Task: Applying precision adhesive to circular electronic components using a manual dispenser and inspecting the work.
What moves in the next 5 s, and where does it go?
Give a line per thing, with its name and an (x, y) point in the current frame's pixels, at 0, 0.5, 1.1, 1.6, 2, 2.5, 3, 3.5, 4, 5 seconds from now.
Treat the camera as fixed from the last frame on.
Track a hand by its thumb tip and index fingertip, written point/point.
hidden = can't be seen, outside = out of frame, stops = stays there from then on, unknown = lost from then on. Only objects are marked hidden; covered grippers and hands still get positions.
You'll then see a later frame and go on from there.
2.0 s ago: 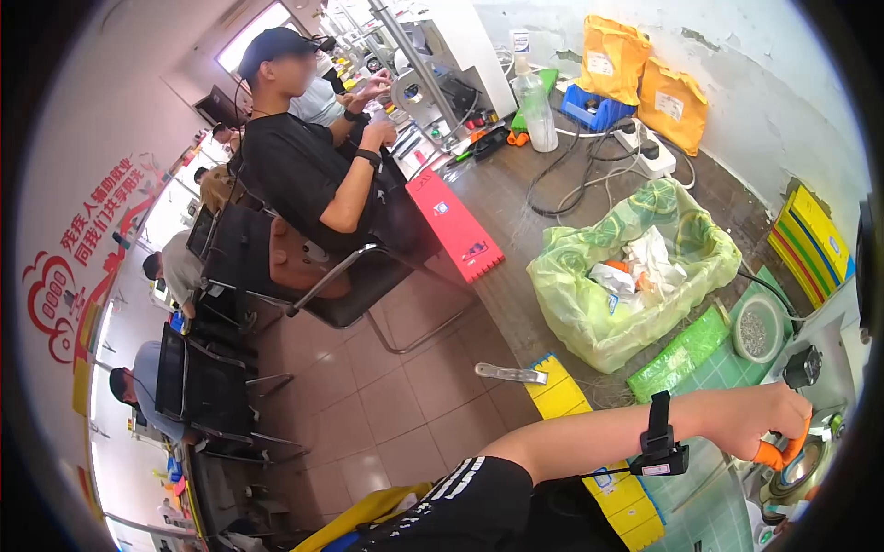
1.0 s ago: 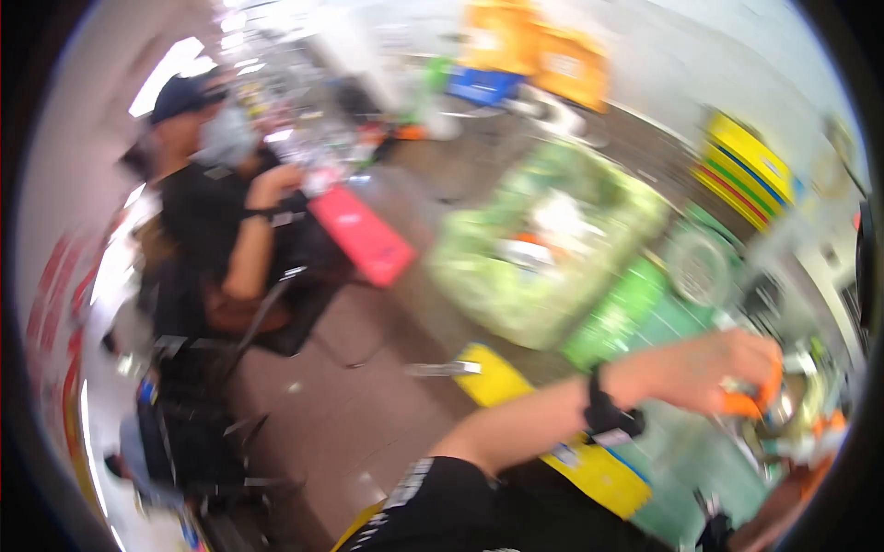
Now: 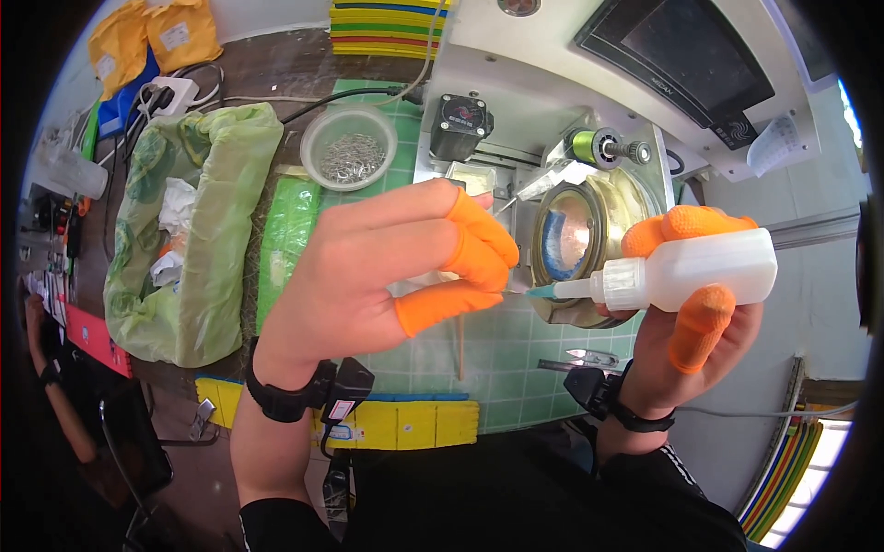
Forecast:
white squeeze glue bottle with teal nozzle: (684, 272) (686, 258) (719, 400) (772, 331) (746, 335) stops
thin black blade tool: (558, 366) (558, 366) (558, 366) (558, 366) (558, 366) (569, 356) (557, 346) hidden hidden (673, 348)
left hand: (483, 292)/(487, 280) (483, 296)/(485, 279) (454, 291)/(433, 272) (432, 258)/(423, 245) (471, 274)/(472, 264) (503, 285)/(495, 267) (501, 276)/(489, 260) (507, 274)/(490, 259) (519, 269)/(500, 254) (441, 281)/(452, 264)
right hand: (701, 307)/(687, 197) (692, 290)/(676, 197) (700, 425)/(711, 373) (762, 319)/(764, 315) (754, 344)/(759, 339) (591, 385)/(593, 369) (600, 374)/(593, 360) (608, 395)/(601, 385) (687, 362)/(679, 358) (661, 435)/(666, 405)

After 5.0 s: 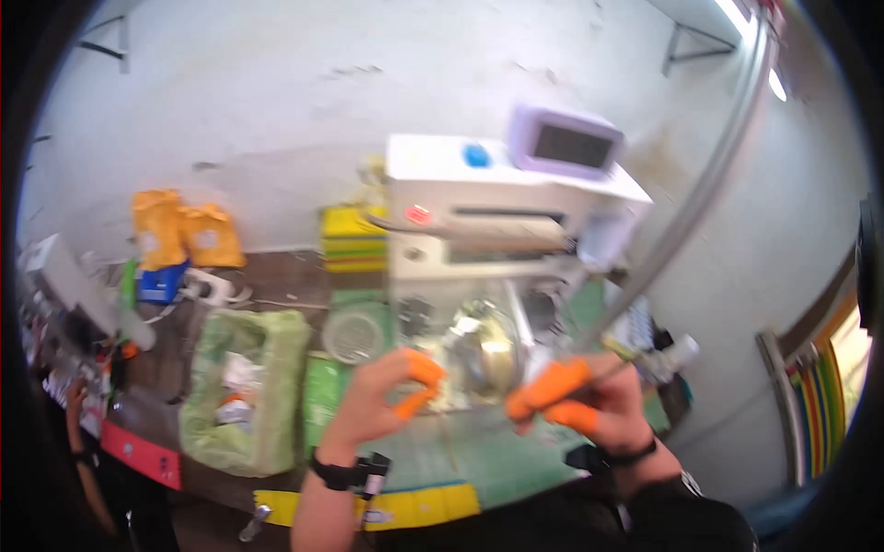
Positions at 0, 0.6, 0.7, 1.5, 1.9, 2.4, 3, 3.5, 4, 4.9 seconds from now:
thin black blade tool: (569, 391) (561, 356) (558, 358) (530, 374) (529, 382) (577, 451) hidden hidden hidden hidden
left hand: (433, 394)/(436, 382) (453, 389)/(450, 382) (453, 389)/(450, 381) (454, 386)/(450, 374) (456, 388)/(454, 376) (466, 388)/(460, 380) (466, 379)/(458, 372) (492, 373)/(487, 370) unknown
right hand: (544, 419)/(528, 398) (523, 369)/(525, 351) (516, 371)/(518, 354) (485, 390)/(487, 366) (482, 395)/(481, 383) (588, 463)/(582, 449) (585, 400)/(591, 381) (630, 345)/(633, 346) unknown

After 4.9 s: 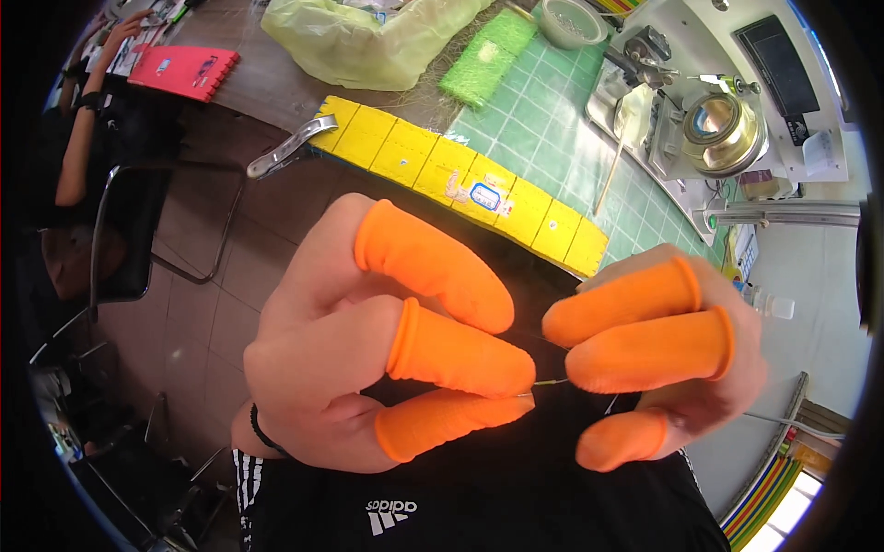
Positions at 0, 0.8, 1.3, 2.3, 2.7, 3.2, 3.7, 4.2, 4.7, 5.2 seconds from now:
small metal hook with thin line: (541, 385) (557, 363) (528, 331) (478, 275) hidden hidden hidden hidden hidden hidden
left hand: (504, 397)/(489, 381) (504, 365)/(506, 365) (483, 315)/(464, 291) (471, 296)/(448, 247) (415, 315)/(407, 280) (82, 298)/(58, 282) (327, 188)/(320, 166) (288, 192)/(282, 169) (758, 480)/(747, 426) (764, 271)/(758, 237)
right hand: (563, 479)/(593, 358) (646, 343)/(588, 301) (505, 308)/(509, 276) (509, 310)/(527, 296) (473, 329)/(496, 311) (530, 272)/(521, 206) (529, 272)/(520, 209) (528, 269)/(518, 204) (567, 283)/(588, 211) (636, 265)/(645, 228)

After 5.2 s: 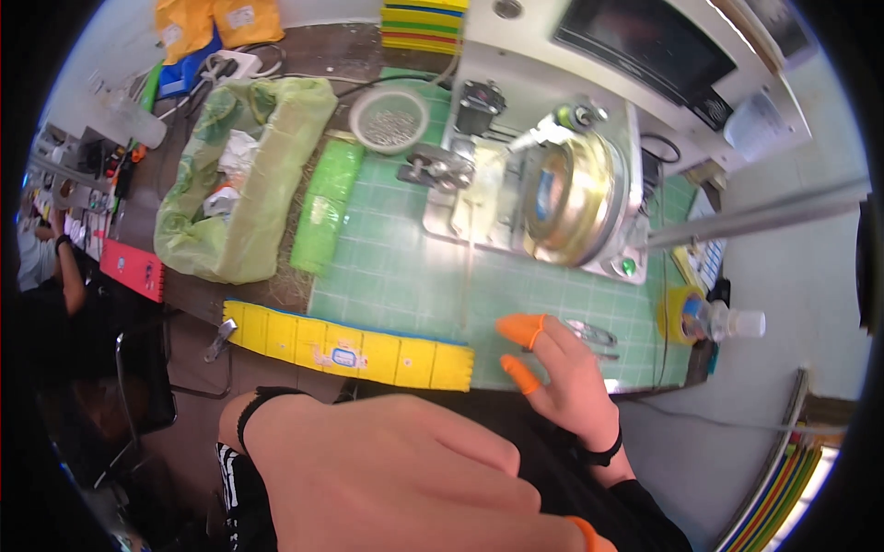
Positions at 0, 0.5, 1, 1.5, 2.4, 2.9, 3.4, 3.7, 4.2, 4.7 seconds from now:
left hand: (498, 472)/(507, 430) (380, 128)/(377, 120) (402, 138)/(407, 130) (383, 114)/(388, 104) (407, 117)/(403, 111) (411, 123)/(422, 120) (378, 225)/(386, 174) (430, 342)/(434, 274) (449, 357)/(455, 332) (426, 206)/(436, 185)
right hand: (512, 366)/(509, 333) (460, 344)/(460, 309) (464, 344)/(460, 308) (470, 352)/(462, 317) (486, 345)/(477, 321) (502, 344)/(491, 319) (498, 332)/(505, 294) (460, 347)/(464, 320) (478, 355)/(469, 340) (453, 306)/(468, 251)

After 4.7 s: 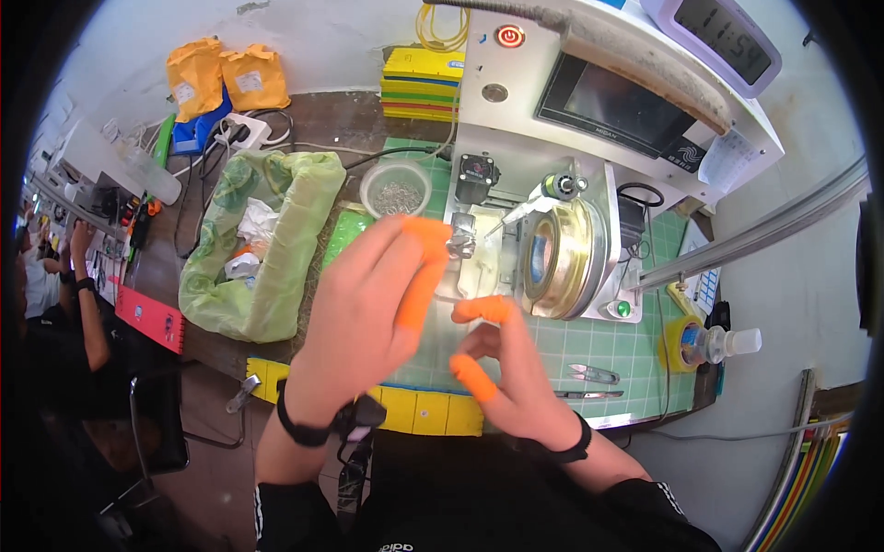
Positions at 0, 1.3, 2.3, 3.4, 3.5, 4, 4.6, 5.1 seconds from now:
left hand: (425, 276)/(433, 258) (439, 259)/(449, 235) (480, 257)/(467, 251) (515, 231)/(507, 222) (511, 234)/(504, 225) (445, 259)/(444, 239) (441, 288)/(445, 260) (515, 489)/(540, 472)
right hand: (455, 361)/(465, 311) (473, 256)/(483, 247) (511, 229)/(510, 212) (560, 203)/(543, 176) (554, 206)/(538, 181) (541, 217)/(533, 202) (527, 260)/(515, 237) (517, 516)/(501, 485)

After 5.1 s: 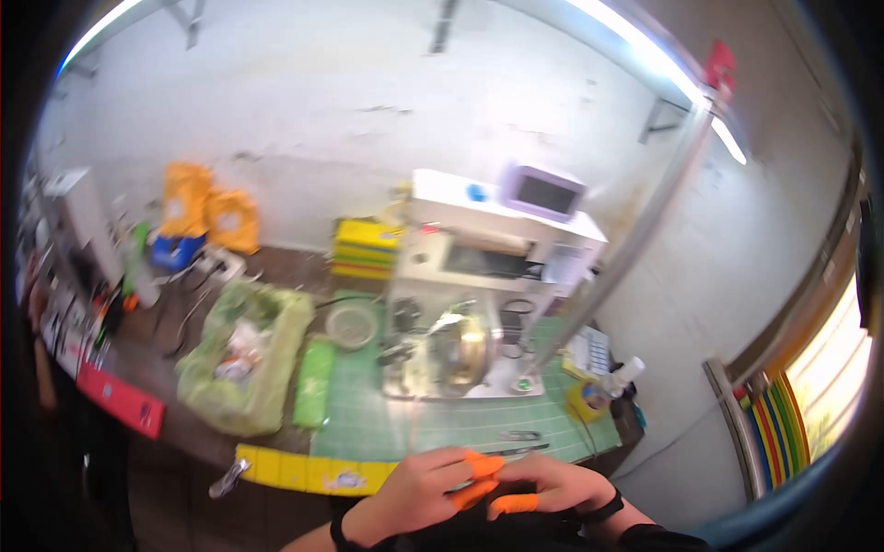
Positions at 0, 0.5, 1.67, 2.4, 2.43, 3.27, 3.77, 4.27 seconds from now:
left hand: (489, 488)/(500, 464) (487, 452)/(492, 436) (481, 442)/(483, 428) (479, 440)/(476, 428) (481, 438)/(477, 426) (584, 403)/(576, 373) (555, 387)/(555, 374) (494, 431)/(487, 424)
right hand: (498, 509)/(478, 498) (620, 350)/(622, 333) (610, 346)/(611, 344) (590, 375)/(589, 369) (589, 376)/(588, 371) (599, 378)/(602, 370) (648, 353)/(642, 342) (550, 405)/(539, 382)

